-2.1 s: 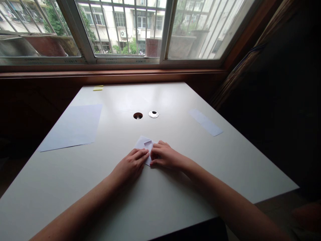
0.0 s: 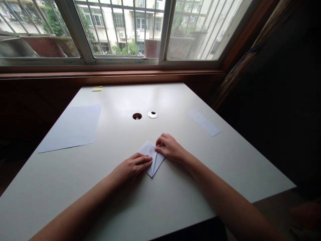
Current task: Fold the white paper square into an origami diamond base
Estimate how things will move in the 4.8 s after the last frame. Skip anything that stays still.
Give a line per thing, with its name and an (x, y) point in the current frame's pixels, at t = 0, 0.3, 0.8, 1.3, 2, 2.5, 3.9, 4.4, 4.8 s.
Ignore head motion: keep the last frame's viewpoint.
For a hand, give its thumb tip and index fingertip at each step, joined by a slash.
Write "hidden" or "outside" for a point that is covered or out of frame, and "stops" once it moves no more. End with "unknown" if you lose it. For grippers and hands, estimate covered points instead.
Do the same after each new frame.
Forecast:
left hand: (145, 168)/(155, 163) (145, 168)/(155, 163) (145, 168)/(155, 163) (144, 167)/(154, 161) (143, 171)/(156, 166) (143, 172)/(156, 167) (139, 176)/(151, 175) stops
right hand: (156, 149)/(158, 147) (157, 147)/(158, 147) (154, 155)/(152, 154) (154, 156)/(151, 156) (154, 155)/(151, 155) (154, 155)/(151, 155) (154, 164)/(150, 155) (152, 172)/(151, 154) (152, 173)/(150, 154)

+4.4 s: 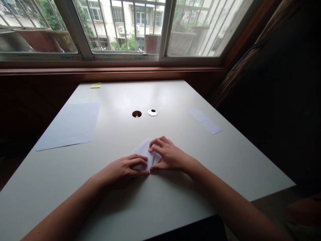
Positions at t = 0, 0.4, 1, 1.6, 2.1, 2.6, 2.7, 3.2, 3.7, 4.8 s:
left hand: (139, 175)/(150, 174) (139, 176)/(151, 174) (140, 176)/(151, 175) (140, 178)/(150, 177) (138, 178)/(150, 177) (141, 176)/(153, 173) (142, 176)/(153, 174) (140, 177)/(151, 176) (141, 179)/(154, 175) (144, 179)/(157, 170)
right hand: (152, 171)/(150, 152) (152, 172)/(150, 152) (151, 172)/(150, 152) (151, 172)/(149, 152) (150, 168)/(150, 152) (150, 166)/(150, 151) (150, 166)/(150, 151) (154, 151)/(153, 148) (158, 140)/(156, 140) (149, 148)/(152, 142)

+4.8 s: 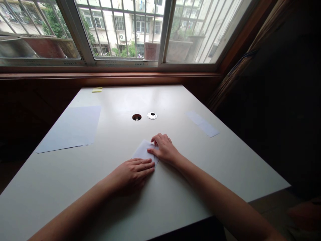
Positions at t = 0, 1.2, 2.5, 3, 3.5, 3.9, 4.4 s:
left hand: (145, 179)/(157, 171) (145, 177)/(155, 172) (142, 178)/(154, 175) (142, 180)/(153, 176) (142, 177)/(153, 174) (135, 163)/(145, 157) (132, 159)/(138, 153)
right hand: (149, 150)/(152, 144) (152, 146)/(154, 140) (149, 150)/(150, 141) (149, 140)/(152, 138) (150, 140)/(151, 140) (147, 150)/(148, 146) (148, 153)/(146, 147)

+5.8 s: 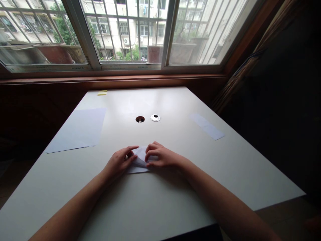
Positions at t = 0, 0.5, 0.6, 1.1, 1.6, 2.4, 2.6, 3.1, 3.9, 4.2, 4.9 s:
left hand: (135, 156)/(139, 148) (136, 157)/(139, 149) (135, 157)/(139, 149) (136, 155)/(139, 148) (137, 155)/(140, 148) (140, 163)/(141, 157) (139, 161)/(140, 163) (139, 155)/(137, 158) (138, 152)/(138, 151) (139, 165)/(147, 160) (134, 156)/(142, 150)
right hand: (148, 168)/(146, 163) (153, 173)/(153, 171) (153, 174)/(153, 172) (151, 167)/(151, 171) (148, 171)/(148, 168) (156, 168)/(156, 167) (156, 164)/(155, 164) (151, 164)/(151, 163) (147, 160)/(148, 158) (146, 160)/(148, 157) (150, 161)/(146, 158)

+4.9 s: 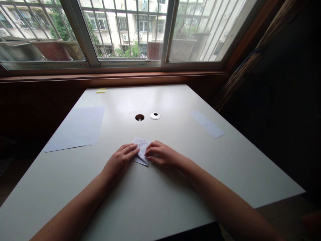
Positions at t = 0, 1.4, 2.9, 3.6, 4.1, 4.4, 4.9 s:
left hand: (133, 155)/(142, 149) (138, 160)/(144, 152) (136, 163)/(144, 155) stops
right hand: (149, 159)/(145, 157) (148, 158)/(144, 158) (149, 170)/(144, 169) (149, 174)/(141, 167) (150, 174)/(141, 171) stops

